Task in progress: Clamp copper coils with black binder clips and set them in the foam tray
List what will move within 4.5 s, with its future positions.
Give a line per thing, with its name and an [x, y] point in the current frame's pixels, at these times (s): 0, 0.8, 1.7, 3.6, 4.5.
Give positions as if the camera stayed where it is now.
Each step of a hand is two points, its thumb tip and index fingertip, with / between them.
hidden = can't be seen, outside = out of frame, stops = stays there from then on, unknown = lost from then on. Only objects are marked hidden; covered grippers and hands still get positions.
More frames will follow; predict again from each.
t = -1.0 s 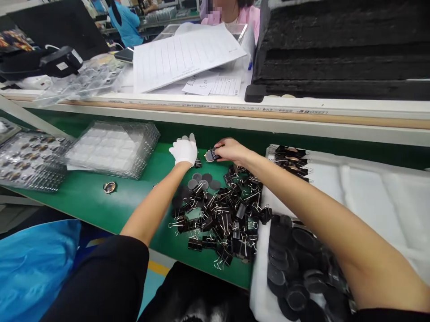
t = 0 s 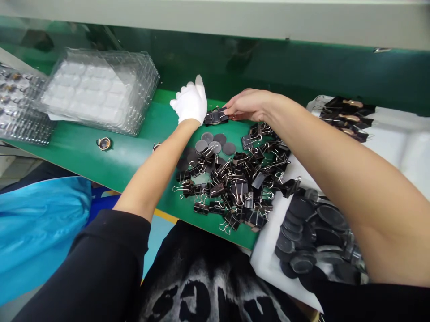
copper coil with black disc and clip: [218, 116] [222, 113] [330, 164] [333, 159] [333, 159]
black binder clip: [208, 119] [212, 115] [315, 157] [317, 161] [317, 161]
copper coil ring: [157, 148] hidden hidden [175, 148] [245, 129]
left hand: [200, 82]/[194, 86] [196, 74]/[207, 79] [322, 171]/[311, 154] [179, 156]/[179, 144] [254, 129]/[261, 117]
right hand: [224, 115]/[223, 109] [230, 109]/[229, 105] [359, 183]/[364, 168] unknown

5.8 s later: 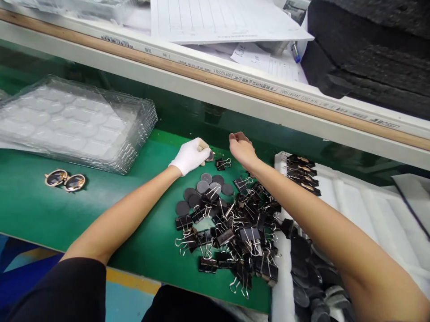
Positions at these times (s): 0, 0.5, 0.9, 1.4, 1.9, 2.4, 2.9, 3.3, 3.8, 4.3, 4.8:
copper coil ring: [209, 156] [210, 158] [215, 161] [216, 163] [222, 157] [231, 159] [224, 158] [205, 153] [209, 150] [213, 159] [219, 161]
black round disc: [210, 156] [210, 158] [214, 161] [215, 163] [220, 156] [229, 159] [213, 155] [202, 153] [206, 149] [210, 159] [217, 162]
black binder clip: [221, 165] [221, 165] [222, 165] [221, 164] [231, 156] [238, 162] [230, 161] [208, 147] [204, 146] [210, 155] [214, 158]
black binder clip: hidden hidden hidden hidden hidden hidden hidden [245, 182] [225, 165] [222, 165] [222, 165]
left hand: [207, 152]/[208, 153] [208, 153]/[208, 155] [213, 158]/[210, 157] [216, 159]/[214, 158] [221, 152]/[219, 148] [235, 157]/[233, 154] [236, 163]/[230, 155] [211, 145]/[210, 136] [210, 140]/[206, 132] [211, 149]/[205, 149] [216, 156]/[211, 156]
right hand: [230, 136]/[228, 141] [229, 144]/[226, 142] [231, 147]/[228, 143] [231, 146]/[229, 143] [238, 127]/[230, 144] [241, 142]/[233, 157] [236, 142]/[229, 167] [245, 184]/[251, 183] [225, 147]/[227, 147] [230, 139]/[231, 142] [233, 146]/[235, 142]

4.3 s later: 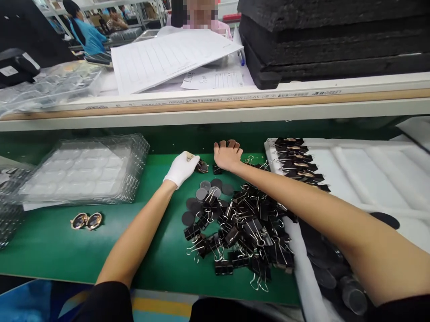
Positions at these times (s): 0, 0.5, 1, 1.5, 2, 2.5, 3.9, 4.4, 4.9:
copper coil ring: [203, 167] [209, 168] [212, 169] [212, 153] [241, 170] [253, 189] [323, 145] stops
black round disc: [203, 167] [210, 168] [212, 168] [214, 151] [254, 176] [271, 197] hidden hidden hidden
black binder clip: [199, 165] [202, 167] [206, 168] [204, 155] [229, 170] [242, 184] [313, 144] stops
black binder clip: [217, 169] [218, 169] [219, 168] [223, 150] [264, 170] [276, 188] [334, 144] stops
copper coil ring: [94, 221] [94, 221] [94, 221] [94, 221] [94, 221] [94, 221] [94, 221] [94, 221] [159, 210]
copper coil ring: [80, 221] [80, 221] [80, 221] [80, 221] [80, 221] [80, 221] [80, 221] [80, 221] [120, 205]
left hand: [200, 159]/[196, 160] [207, 163]/[203, 164] [208, 162]/[208, 164] [204, 148]/[207, 152] [251, 177]/[242, 172] [264, 191]/[248, 199] [192, 161]/[195, 166] [86, 221]/[80, 211] [171, 215]/[169, 201]
right hand: [216, 144]/[219, 146] [223, 149]/[224, 145] [223, 147]/[224, 147] [222, 140]/[216, 144] [270, 182]/[262, 177] [287, 207]/[280, 201] unknown

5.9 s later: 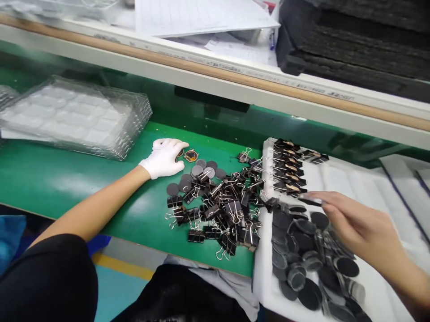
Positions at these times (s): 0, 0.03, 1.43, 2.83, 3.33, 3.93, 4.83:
copper coil ring: [191, 156] [191, 156] [193, 150] [196, 152] [205, 152] [209, 150] [196, 151]
copper coil ring: [179, 153] [179, 153] hidden hidden [176, 144] stops
black round disc: [310, 201] [307, 195] [194, 149] [196, 151] [205, 152] [210, 150] [197, 150]
black binder clip: [243, 157] [243, 157] [244, 156] [213, 154] [213, 155] [214, 151] [192, 143]
left hand: [182, 162]/[188, 146] [181, 162]/[187, 146] [195, 156]/[191, 142] [197, 155]/[198, 143] [208, 157]/[209, 140] [210, 157]/[215, 139] [197, 144]/[191, 146]
right hand: [318, 205]/[301, 200] [314, 197]/[296, 194] [246, 150]/[240, 144] [216, 130]/[217, 129] [221, 132]/[221, 134] [221, 127]/[223, 131] [233, 147]/[231, 144]

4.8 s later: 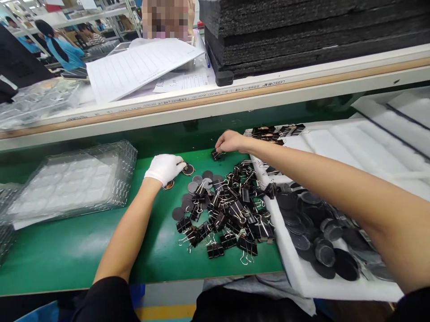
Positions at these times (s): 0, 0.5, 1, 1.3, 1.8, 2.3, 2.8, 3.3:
copper coil ring: [188, 169] [189, 168] [197, 164] [200, 163] [201, 163] [201, 164] [198, 157] [231, 162]
black round disc: [188, 169] [190, 168] [197, 165] [200, 164] [202, 163] [202, 163] [198, 157] [228, 160]
black binder clip: [181, 165] [184, 169] [192, 165] [194, 164] [197, 163] [197, 165] [193, 159] [219, 164]
black binder clip: [217, 154] [207, 162] [207, 164] [208, 163] [210, 162] [209, 163] [206, 155] [242, 160]
left hand: [186, 164]/[182, 167] [191, 175]/[191, 164] [197, 171]/[196, 162] [199, 169]/[197, 160] [203, 170]/[201, 160] [202, 170]/[201, 160] [200, 161]/[199, 156] [228, 164]/[215, 174]
right hand: [219, 153]/[216, 151] [200, 139]/[204, 140] [201, 144]/[204, 142] [203, 144]/[204, 141] [205, 143]/[205, 140] [204, 143]/[205, 140] [203, 130]/[200, 139] [235, 172]/[235, 171]

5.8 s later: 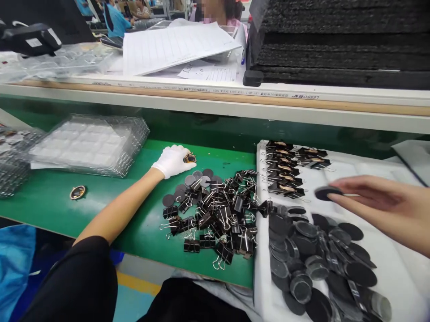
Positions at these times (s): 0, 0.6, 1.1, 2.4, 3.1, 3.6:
copper coil ring: [190, 158] [192, 158] [193, 159] [193, 158] [195, 159] [200, 160]
black round disc: [328, 192] [193, 157] [194, 159] [193, 158] [195, 159] [200, 160]
black binder clip: hidden hidden [236, 177] [213, 157] [209, 161] [209, 162]
left hand: [194, 164]/[188, 156] [199, 164]/[187, 158] [199, 163]/[190, 157] [199, 163]/[190, 158] [197, 164]/[195, 156] [201, 166]/[199, 157]
right hand: [330, 198]/[331, 190] [198, 159]/[194, 163] [230, 185]/[226, 174] [217, 154]/[219, 150] [210, 143]/[209, 143] [210, 143]/[214, 139]

